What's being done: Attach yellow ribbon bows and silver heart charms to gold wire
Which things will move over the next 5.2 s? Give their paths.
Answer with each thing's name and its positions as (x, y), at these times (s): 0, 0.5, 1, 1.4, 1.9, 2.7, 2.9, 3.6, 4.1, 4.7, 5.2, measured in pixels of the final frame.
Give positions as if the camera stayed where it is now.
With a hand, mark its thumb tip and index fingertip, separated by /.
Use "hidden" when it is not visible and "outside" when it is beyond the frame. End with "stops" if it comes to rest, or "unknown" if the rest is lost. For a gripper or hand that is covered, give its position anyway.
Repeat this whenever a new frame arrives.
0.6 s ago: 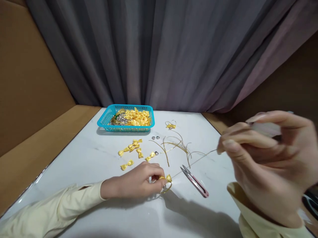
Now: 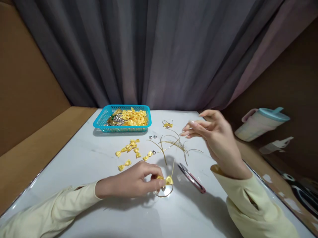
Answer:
yellow ribbon bow with heart charm and gold wire loop: (166, 182) (163, 175) (161, 176) (162, 174) (164, 170) (163, 165) stops
left hand: (166, 180)/(157, 191) (162, 175)/(155, 186) (163, 174)/(154, 184) (161, 172)/(156, 185) (161, 169)/(159, 182) (159, 164)/(157, 178) (159, 165)/(157, 178) (160, 165)/(157, 179) (158, 164)/(157, 178) (158, 164)/(156, 177) (158, 160)/(155, 171)
right hand: (190, 122)/(201, 117) (172, 148)/(173, 143) (162, 178)/(163, 179) (165, 174)/(163, 176) (187, 159)/(176, 151) (170, 179)/(174, 198) (171, 179)/(175, 199) (170, 179)/(175, 200) (169, 178)/(172, 200) (167, 176)/(173, 203) (166, 177)/(173, 205)

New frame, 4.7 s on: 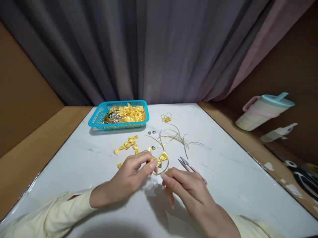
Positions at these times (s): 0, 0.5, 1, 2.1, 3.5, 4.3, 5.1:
yellow ribbon bow with heart charm and gold wire loop: (161, 159) (161, 162) (161, 163) (161, 162) (161, 163) (161, 166) (161, 169)
left hand: (155, 161)/(154, 175) (156, 157)/(152, 170) (156, 159)/(153, 172) (156, 161)/(153, 177) (153, 163)/(153, 179) (152, 168)/(153, 186) (151, 171)/(151, 188)
right hand: (165, 173)/(172, 201) (165, 174)/(173, 204) (163, 174)/(173, 204) (164, 172)/(168, 197) (165, 178)/(166, 199) (169, 180)/(160, 190) (169, 183)/(161, 195)

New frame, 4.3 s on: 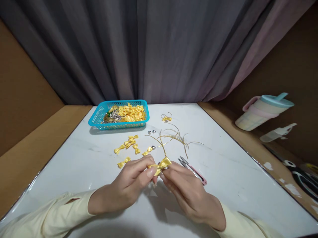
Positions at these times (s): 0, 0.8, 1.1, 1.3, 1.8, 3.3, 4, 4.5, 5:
yellow ribbon bow with heart charm and gold wire loop: (161, 165) (161, 167) (162, 166) (161, 166) (163, 170) (163, 177) (164, 167) (162, 162) (161, 161)
left hand: (153, 167)/(153, 185) (152, 170)/(152, 187) (154, 168)/(151, 185) (154, 166)/(152, 185) (156, 172)/(154, 188) (163, 180)/(159, 192) (159, 167)/(158, 183) (157, 162)/(156, 177) (156, 157)/(155, 172)
right hand: (169, 178)/(160, 188) (169, 182)/(161, 194) (167, 182)/(162, 194) (166, 181)/(163, 196) (184, 176)/(175, 184) (172, 171)/(165, 181) (189, 151)/(181, 155) (174, 169)/(175, 173) (175, 167)/(168, 171)

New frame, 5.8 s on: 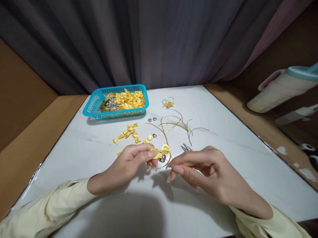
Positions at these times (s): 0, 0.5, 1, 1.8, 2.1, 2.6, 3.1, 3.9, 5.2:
yellow ribbon bow with heart charm and gold wire loop: (162, 153) (161, 149) (162, 151) (160, 149) (161, 153) (161, 154) (162, 157) (167, 184) (164, 177)
left hand: (156, 151)/(155, 169) (154, 148)/(155, 164) (155, 148)/(151, 163) (151, 150)/(153, 166) (153, 153)/(151, 170) (156, 153)/(152, 171) (157, 159)/(150, 173) (158, 186)/(148, 191) (161, 179)/(154, 187)
right hand: (172, 167)/(168, 179) (168, 165)/(164, 178) (170, 165)/(164, 174) (167, 166)/(156, 165) (171, 169)/(160, 164) (172, 163)/(161, 166) (175, 153)/(174, 150) (190, 116)/(208, 98) (165, 171)/(163, 175)

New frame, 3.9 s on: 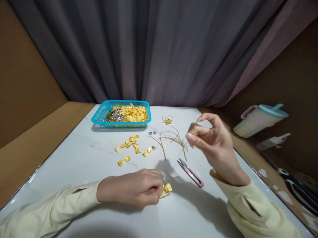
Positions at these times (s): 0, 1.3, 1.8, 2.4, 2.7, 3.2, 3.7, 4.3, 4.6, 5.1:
yellow ribbon bow with heart charm and gold wire loop: (166, 190) (164, 183) (165, 197) (159, 162) (163, 161) (165, 165) (161, 160) (160, 163) (160, 171) (162, 168)
left hand: (158, 192)/(150, 194) (162, 184)/(155, 192) (163, 197)/(157, 208) (157, 162)/(154, 173) (160, 164)/(156, 178) (160, 167)/(157, 181) (158, 163)/(152, 176) (157, 165)/(150, 177) (159, 175)/(154, 186) (160, 171)/(152, 183)
right hand: (188, 134)/(200, 124) (166, 177)/(163, 182) (163, 173)/(161, 183) (185, 146)/(184, 147) (163, 171)/(162, 184) (162, 172)/(163, 190) (172, 161)/(173, 155) (169, 167)/(168, 171) (162, 175)/(165, 182) (168, 186)/(176, 195)

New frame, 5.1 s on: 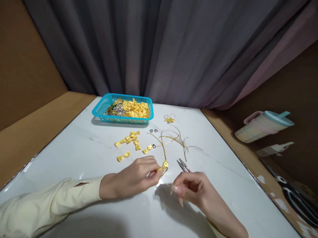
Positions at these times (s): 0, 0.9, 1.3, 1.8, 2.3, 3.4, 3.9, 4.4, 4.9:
yellow ribbon bow with heart charm and gold wire loop: (163, 167) (166, 169) (167, 170) (168, 172) (172, 171) (173, 178) (175, 190) (172, 192) (174, 221)
left hand: (161, 170)/(153, 182) (163, 171)/(161, 183) (164, 172)/(161, 184) (164, 169)/(153, 182) (169, 169)/(160, 181) (169, 176)/(161, 189) (170, 185)/(159, 194) (167, 189)/(158, 199) (163, 211)/(156, 222)
right hand: (170, 187)/(176, 196) (168, 190)/(166, 184) (168, 186)/(163, 195) (167, 183)/(171, 202) (168, 181)/(170, 200) (169, 182)/(180, 183) (173, 168)/(175, 155) (193, 143)/(204, 139) (206, 131)/(218, 131)

